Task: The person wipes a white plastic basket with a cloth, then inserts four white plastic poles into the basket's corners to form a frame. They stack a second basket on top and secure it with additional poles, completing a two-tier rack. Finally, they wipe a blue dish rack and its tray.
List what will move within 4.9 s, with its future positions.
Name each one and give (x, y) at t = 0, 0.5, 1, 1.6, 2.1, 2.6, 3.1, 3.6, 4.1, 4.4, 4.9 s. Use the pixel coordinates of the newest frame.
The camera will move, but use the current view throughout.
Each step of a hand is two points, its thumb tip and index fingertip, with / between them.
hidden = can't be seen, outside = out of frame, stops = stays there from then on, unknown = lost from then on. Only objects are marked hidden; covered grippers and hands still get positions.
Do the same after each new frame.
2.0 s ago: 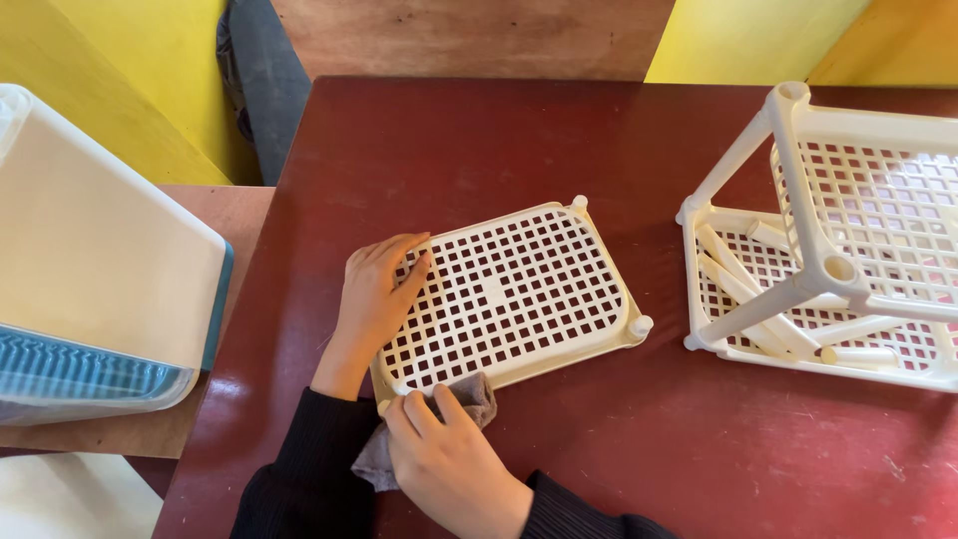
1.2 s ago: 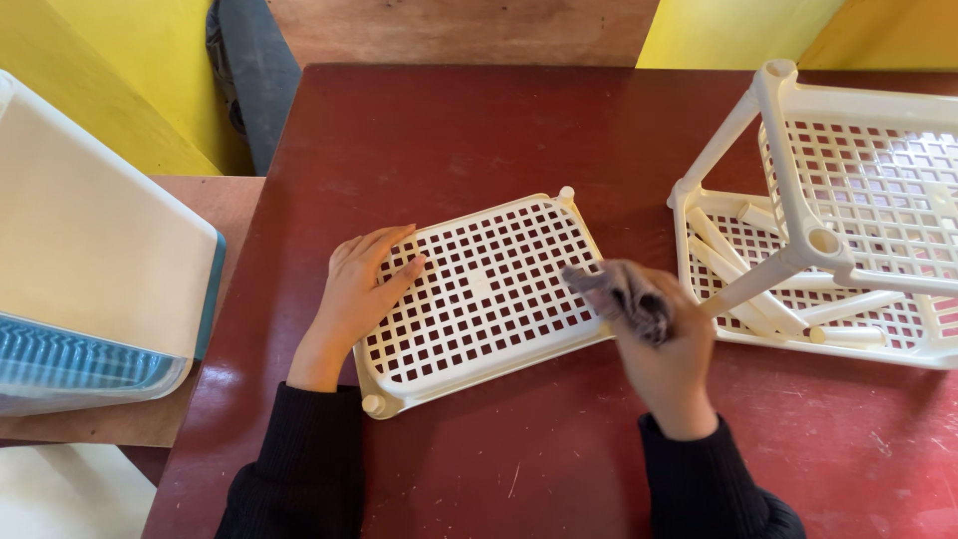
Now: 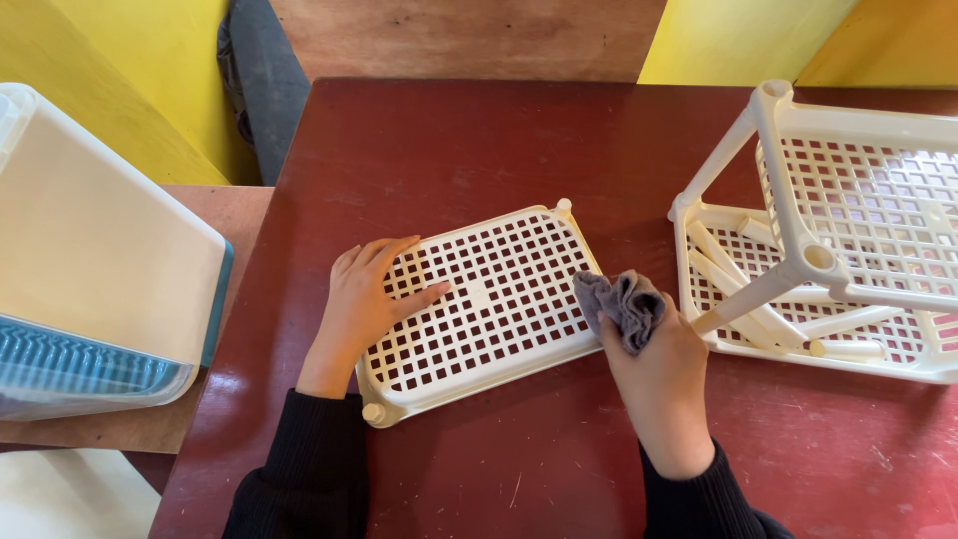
white plastic basket: (479, 298) (478, 298) (475, 296) (483, 269) (484, 268) (477, 236) (514, 230) (528, 245) (528, 241) (527, 239) (476, 224)
grey cloth: (624, 305) (604, 340) (575, 359) (575, 330) (503, 390) (518, 369) (560, 326) (515, 369) (517, 368) (516, 365) (532, 336)
left hand: (444, 291)/(413, 240) (443, 289)/(413, 242) (445, 287)/(414, 240) (429, 261)/(395, 228) (436, 277)/(394, 229) (417, 259)/(378, 223) (437, 282)/(433, 278) (477, 298)/(489, 267) (448, 276)/(471, 250) (445, 278)/(477, 252) (426, 284)/(454, 270)
right hand: (602, 315)/(632, 300) (597, 363)/(612, 334) (568, 380)/(577, 338) (568, 349)/(557, 311) (479, 416)/(471, 387) (489, 387)/(492, 365) (551, 325)/(561, 307) (506, 402)/(491, 370) (497, 389)/(481, 355) (493, 384)/(481, 354) (527, 343)/(531, 338)

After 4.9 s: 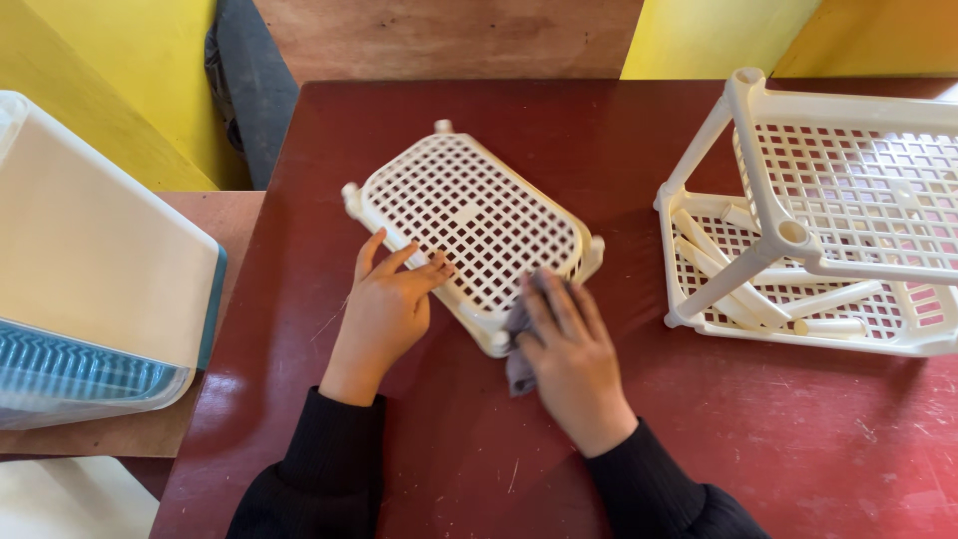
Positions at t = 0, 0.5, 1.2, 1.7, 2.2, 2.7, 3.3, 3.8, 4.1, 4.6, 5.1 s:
white plastic basket: (467, 222) (453, 230) (449, 231) (450, 229) (450, 229) (451, 229) (448, 228) (446, 231) (448, 229) (453, 230) (458, 230)
grey cloth: (527, 329) (579, 321) (447, 313) (488, 279) (492, 270) (491, 283) (453, 313) (437, 321) (448, 333) (488, 339) (541, 346)
left hand: (420, 283)/(448, 269) (394, 267)/(422, 230) (384, 267)/(415, 236) (451, 306)/(455, 265) (453, 312)/(455, 301) (456, 310)/(457, 291) (451, 303)/(453, 273) (439, 304)/(456, 259) (440, 301)/(455, 259) (452, 305)/(458, 261) (463, 304)/(464, 258)
right hand: (522, 337)/(526, 332) (571, 321)/(564, 294) (449, 318)/(450, 284) (488, 281)/(487, 259) (463, 307)/(495, 245) (476, 310)/(493, 265) (472, 330)/(474, 292) (469, 318)/(464, 302) (480, 325)/(472, 308) (515, 347)/(503, 311) (568, 336)/(558, 311)

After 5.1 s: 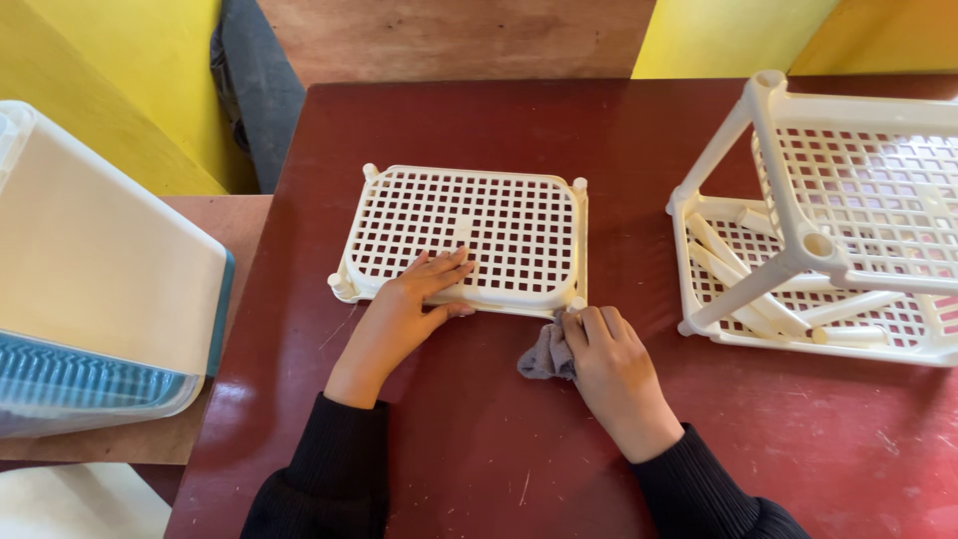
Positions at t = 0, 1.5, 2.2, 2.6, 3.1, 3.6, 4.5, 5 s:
white plastic basket: (464, 234) (458, 232) (481, 265) stops
grey cloth: (549, 350) (585, 303) (488, 277) (546, 246) (566, 243) (508, 269) (537, 260) (574, 266)
left hand: (470, 309)/(470, 262) (465, 307)/(468, 259) (443, 281)/(430, 235) (444, 277)/(431, 235) (441, 276)/(432, 236) (437, 280)/(434, 236) (497, 305)/(483, 243) (488, 346)/(496, 258)
right hand: (577, 341)/(566, 315) (559, 314)/(576, 296) (486, 298)/(470, 263) (542, 265)/(534, 236) (564, 261)/(553, 228) (504, 277)/(486, 250) (529, 277)/(535, 253) (571, 279)/(580, 252)

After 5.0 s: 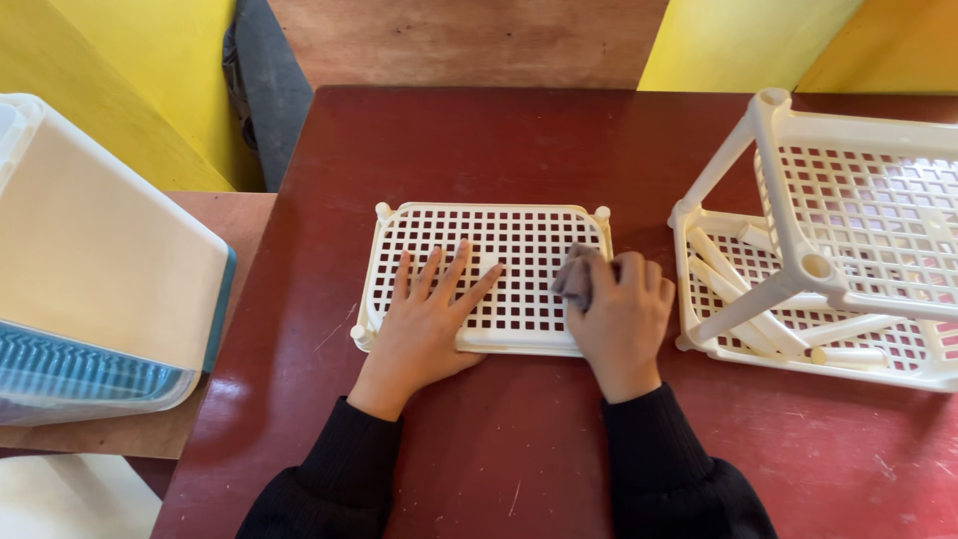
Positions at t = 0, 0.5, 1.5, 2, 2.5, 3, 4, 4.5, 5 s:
white plastic basket: (488, 271) (477, 245) (408, 247) (394, 269) (414, 282) (401, 266) (457, 227) (450, 239) (450, 239)
grey cloth: (579, 277) (524, 327) (613, 270) (607, 290) (633, 287) (601, 291) (630, 238) stops
white two-tier plastic rack: (837, 250) (837, 250) (837, 250) (837, 250) (837, 250) (837, 250) (871, 243) (780, 310) (778, 307)
white plastic pole: (849, 356) (849, 356) (849, 356) (849, 356) (849, 356) (849, 356) (849, 356) (849, 356) (751, 422)
left hand: (490, 353)/(502, 266) (451, 304)/(457, 265) (374, 206)/(393, 189) (380, 201)/(382, 187) (441, 289)/(436, 235) (387, 331)/(427, 316) (444, 290)/(485, 267) (531, 395)/(555, 343) (537, 387)/(568, 360)
right hand: (575, 289)/(585, 263) (501, 328)/(512, 308) (582, 272)/(612, 223) (551, 295)/(547, 262) (527, 289)/(538, 298) (568, 311)/(573, 266) (681, 345)/(690, 324) (604, 412)/(608, 379) (719, 410)/(736, 355)

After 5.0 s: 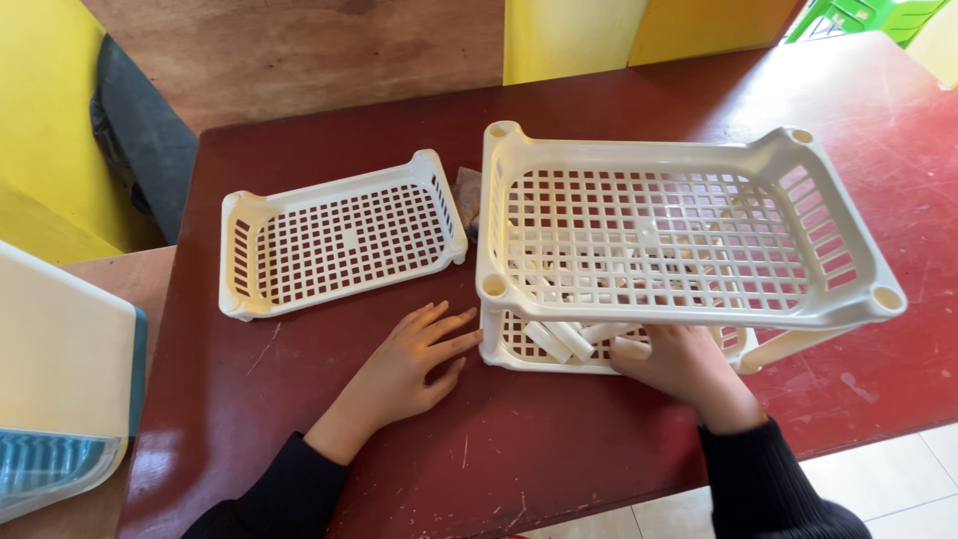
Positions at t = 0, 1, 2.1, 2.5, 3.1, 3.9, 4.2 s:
white two-tier plastic rack: (644, 255) (642, 258) (650, 245) (637, 249) (637, 251) (675, 303) (657, 290)
white plastic pole: (635, 349) (656, 391) (513, 187) (477, 171) (467, 199) (498, 197) (491, 185)
left hand: (460, 366)/(481, 335) (488, 362)/(474, 303) (488, 282)/(472, 227) (480, 267)/(473, 235) (464, 277)/(488, 236) (502, 269)/(480, 194) (504, 234)/(491, 185)
right hand: (618, 352)/(623, 302) (607, 398)/(637, 339) (466, 185)/(509, 204) (464, 253)/(465, 219) (467, 276)/(480, 240) (491, 261)/(498, 213) (485, 269)/(500, 225)

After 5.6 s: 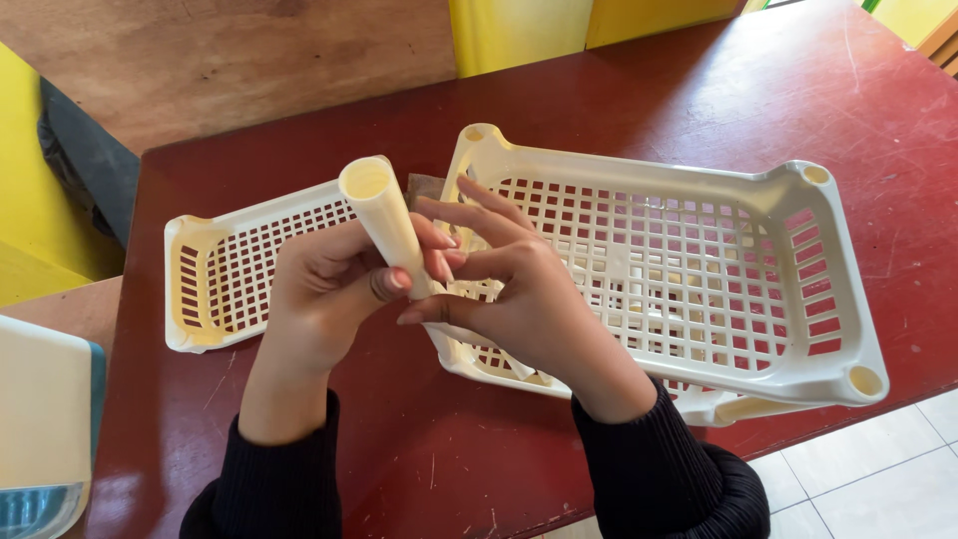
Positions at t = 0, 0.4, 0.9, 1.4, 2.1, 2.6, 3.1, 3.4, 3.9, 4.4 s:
white two-tier plastic rack: (617, 281) (612, 280) (623, 262) (610, 255) (616, 264) (604, 268) (588, 269) (587, 265) (547, 276) (529, 275)
white plastic pole: (395, 237) (398, 247) (404, 250) (407, 262) (382, 253) (347, 203) (369, 99) stops
white plastic pole: hidden hidden hidden hidden (628, 352) (598, 415) (546, 525) (654, 528) (801, 382) (861, 336)
left hand: (411, 268)/(433, 244) (479, 269)/(452, 239) (431, 281)/(402, 302) (444, 267)/(436, 302) (396, 254)/(392, 291) (374, 201)/(384, 222) (446, 200)/(371, 157) (530, 301)/(541, 286) (433, 235)/(468, 261) (416, 206)/(440, 257)
right hand: (412, 326)/(413, 278) (435, 319)/(430, 278) (439, 384)/(443, 189) (449, 368)/(434, 201) (536, 359)/(542, 344) (551, 327)/(555, 325) (544, 477)/(551, 467) (620, 452)/(633, 455) (717, 319)/(745, 309) (758, 323)/(739, 347)

